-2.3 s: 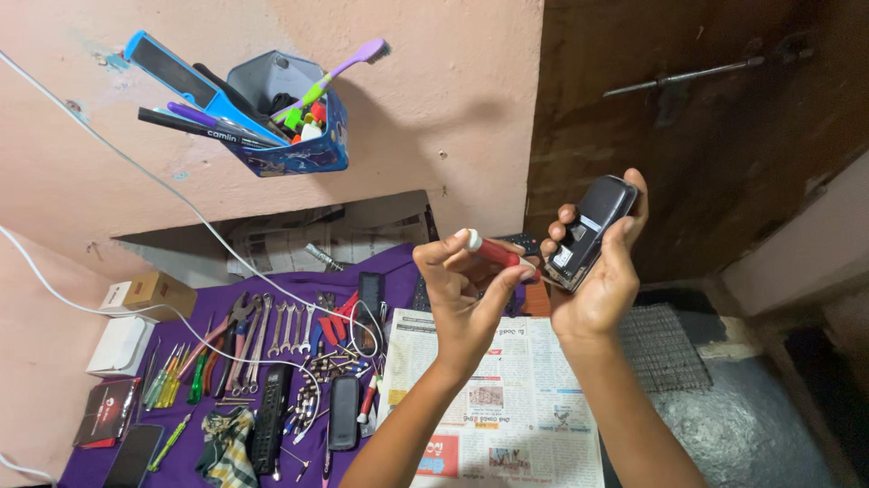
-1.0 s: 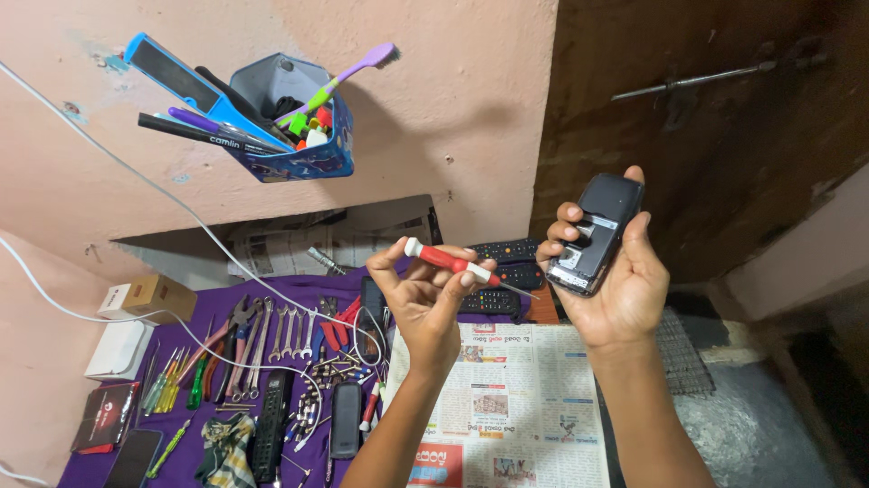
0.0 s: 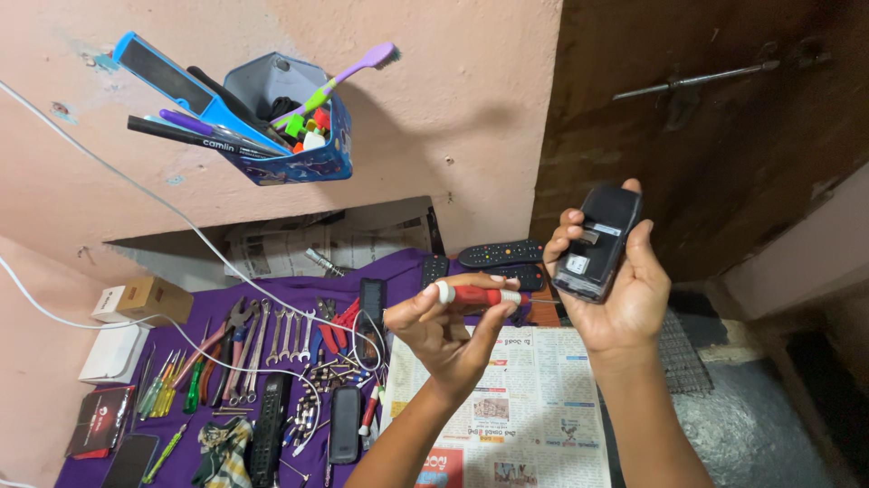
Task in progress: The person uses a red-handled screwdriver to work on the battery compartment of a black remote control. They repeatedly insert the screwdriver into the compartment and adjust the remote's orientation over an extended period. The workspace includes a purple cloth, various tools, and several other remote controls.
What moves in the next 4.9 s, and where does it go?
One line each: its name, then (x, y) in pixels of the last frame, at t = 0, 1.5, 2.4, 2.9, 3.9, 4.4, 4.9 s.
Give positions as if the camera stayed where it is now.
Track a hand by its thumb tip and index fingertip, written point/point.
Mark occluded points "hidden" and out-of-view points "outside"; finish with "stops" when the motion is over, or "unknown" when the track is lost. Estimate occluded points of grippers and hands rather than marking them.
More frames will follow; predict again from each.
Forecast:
black phone-like handset with open battery compartment: (597, 243) (593, 246) (586, 246) (577, 249) stops
red and white screwdriver: (494, 296) (515, 326) (541, 285) (552, 271) (543, 257) stops
left hand: (508, 300)/(437, 289) (543, 323)/(469, 330) (558, 289)/(525, 277) (550, 294)/(530, 274) (576, 263)/(534, 236) (551, 257)/(542, 236) (549, 256)/(530, 237)
right hand: (651, 216)/(631, 182) (642, 220)/(613, 182) (637, 224)/(606, 188) (619, 227)/(590, 197) stops

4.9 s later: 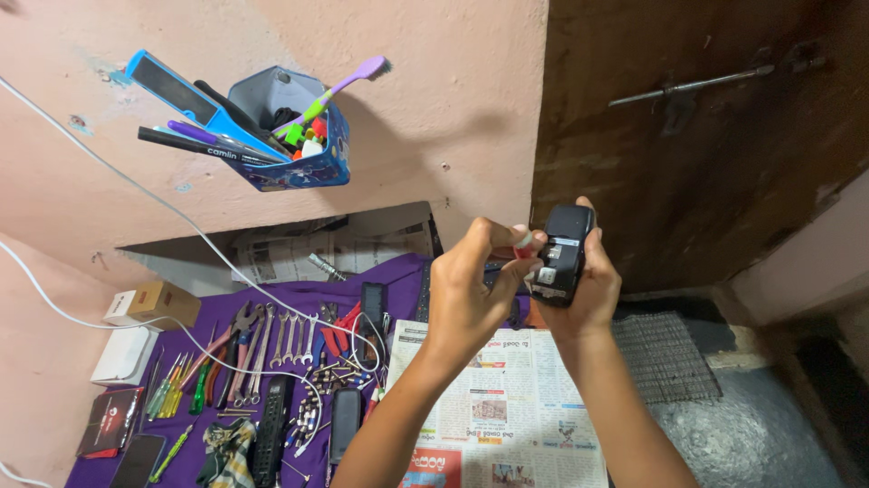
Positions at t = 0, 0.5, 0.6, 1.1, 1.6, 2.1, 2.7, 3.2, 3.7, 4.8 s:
black phone-like handset with open battery compartment: (561, 255) (560, 255) (561, 255) (592, 242) (615, 242) (648, 238) (645, 243) (621, 251) (601, 258) (552, 284)
red and white screwdriver: (524, 255) (527, 260) (527, 256) (463, 248) (477, 273) (536, 301) (558, 309) (548, 308) (545, 305) (545, 321)
left hand: (535, 258)/(516, 240) (553, 268)/(520, 238) (539, 261)/(517, 237) (449, 246)/(406, 209) (469, 288)/(458, 282) (525, 323)/(533, 295) (554, 330)/(553, 306) (541, 321)/(538, 302) (544, 312)/(532, 310) (536, 326)/(535, 315)
right hand: (600, 229)/(578, 203) (598, 232)/(575, 205) (600, 231)/(574, 203) (638, 217)/(616, 184) (668, 225)/(648, 180) (709, 230)/(690, 186) (706, 239)/(686, 191) (670, 255)/(651, 208) (636, 263)/(621, 211) (564, 259)/(522, 237)

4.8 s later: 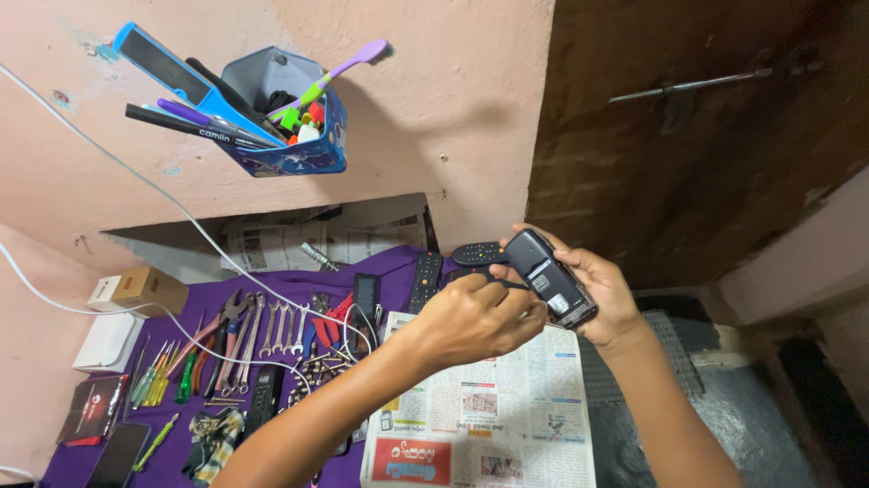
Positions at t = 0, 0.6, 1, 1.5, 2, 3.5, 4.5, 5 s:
black phone-like handset with open battery compartment: (549, 278) (571, 247) (557, 259) (543, 260) (563, 273) (568, 275) (558, 282) (560, 282)
red and white screwdriver: (540, 314) (536, 292) (550, 282) (500, 277) (510, 286) (552, 302) (539, 308) (544, 305)
left hand: (532, 319)/(532, 308) (515, 315)/(532, 284) (543, 305)/(549, 272) (521, 289)/(518, 253) (525, 295)/(526, 263) (530, 323)/(548, 303) (533, 324)/(526, 313) (523, 326)/(531, 296)
right hand: (561, 252)/(519, 230) (641, 209)/(546, 209) (632, 224)/(523, 236) (612, 209)/(520, 233) (624, 226)/(549, 243) (612, 215)/(545, 235) (568, 240)/(533, 245) (571, 233)/(533, 246)

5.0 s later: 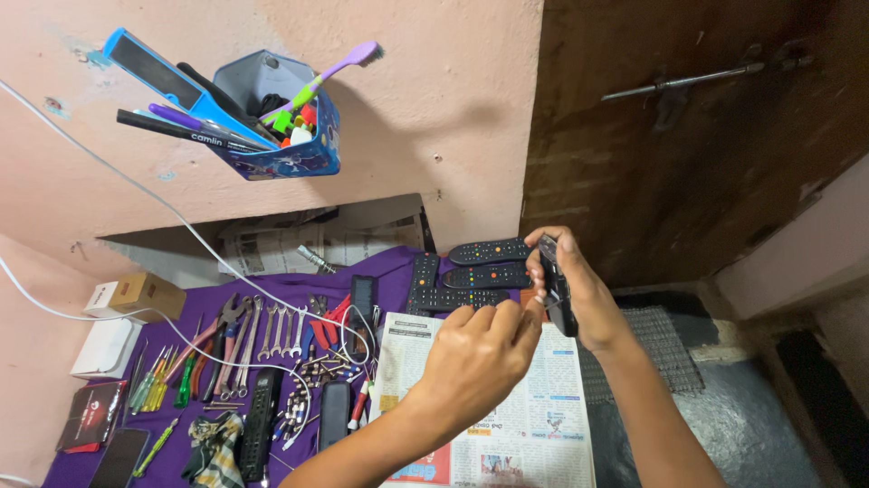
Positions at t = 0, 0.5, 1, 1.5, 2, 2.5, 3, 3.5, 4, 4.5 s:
red and white screwdriver: (540, 309) (534, 313) (523, 320) (518, 320) (522, 318) (534, 313) (535, 320) stops
left hand: (519, 330)/(527, 300) (507, 332)/(529, 296) (518, 326)/(499, 340) (512, 309)/(534, 336) (523, 323)/(522, 323) (515, 332)/(527, 311) (508, 335)/(523, 323) (521, 343)/(530, 329) (525, 340)/(526, 337) (508, 354)/(534, 315)
right hand: (567, 235)/(530, 248) (572, 232)/(527, 248) (552, 244)/(519, 249) (582, 281)/(547, 236) (589, 268)/(544, 241) (583, 239)/(529, 246) (597, 227)/(530, 248) (597, 234)/(524, 256) (598, 244)/(533, 253) (582, 266)/(538, 249)

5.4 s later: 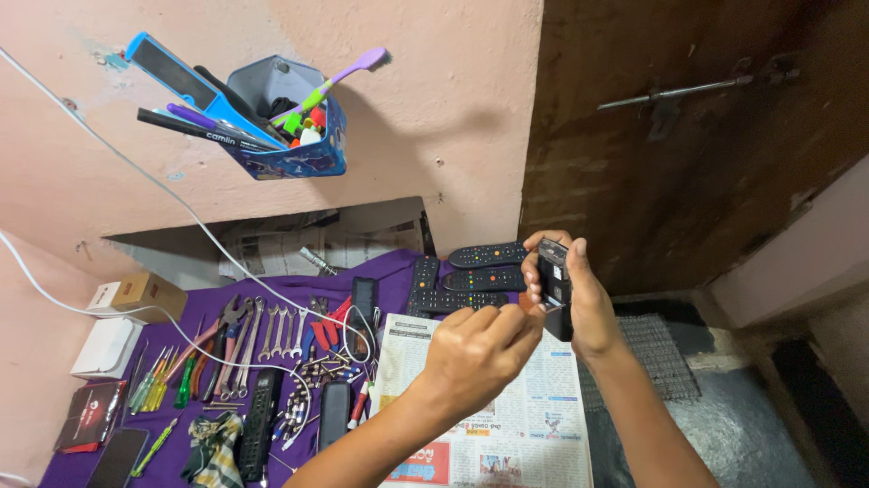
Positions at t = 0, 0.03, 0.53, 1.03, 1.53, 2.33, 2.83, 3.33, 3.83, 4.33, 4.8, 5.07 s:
red and white screwdriver: (542, 312) (542, 311) (526, 311) (525, 304) (527, 300) (508, 311) (531, 304) (508, 309) (517, 303) (527, 301) stops
left hand: (523, 329)/(533, 316) (522, 329)/(531, 317) (521, 319)/(510, 315) (514, 316)/(517, 300) (510, 318)/(512, 313) (509, 322)/(518, 307) (510, 314)/(517, 289) (519, 323)/(522, 303) (515, 315)/(517, 298) (517, 313)/(524, 298) (512, 318)/(523, 298) (519, 316)/(513, 299)
right hand: (584, 237)/(531, 248) (584, 237)/(530, 249) (575, 233)/(529, 241) (569, 228)/(523, 240) (556, 226)/(514, 247) (551, 233)/(513, 253) (553, 232)/(515, 253) (559, 230)/(522, 248) (553, 231)/(519, 248) stops

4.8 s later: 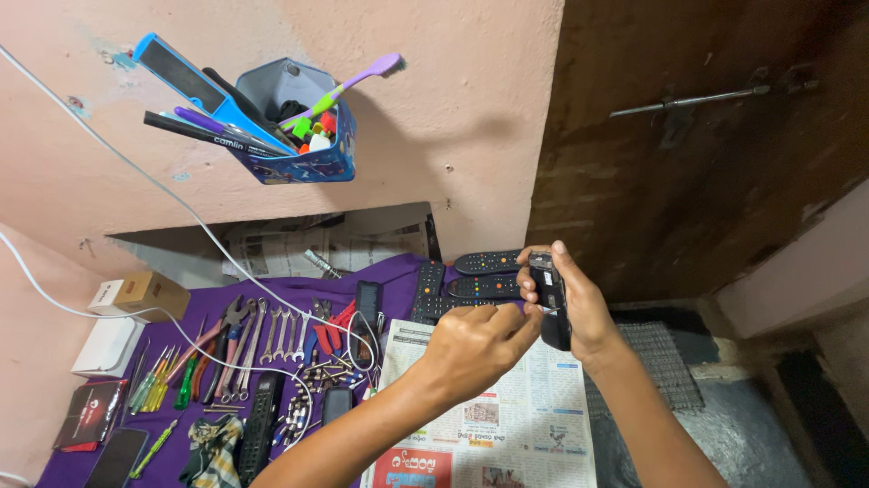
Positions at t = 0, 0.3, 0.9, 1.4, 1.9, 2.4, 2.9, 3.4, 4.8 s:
black phone-like handset with open battery compartment: (550, 301) (551, 301) (551, 300) (556, 299) (556, 299) (558, 297) (556, 301) (559, 300) (576, 292)
left hand: (520, 329)/(532, 310) (528, 328)/(522, 311) (514, 327)/(524, 314) (520, 325)/(525, 297) (515, 324)/(536, 305) (534, 327)/(528, 300) (519, 325)/(517, 321) (515, 325)/(527, 306) (538, 324)/(542, 298)
right hand: (560, 241)/(524, 262) (560, 242)/(524, 263) (563, 240)/(527, 261) (570, 241)/(532, 259) (566, 237)/(528, 259) (568, 234)/(531, 257) (566, 238)/(526, 260) (570, 238)/(531, 259) (594, 228)/(551, 247)

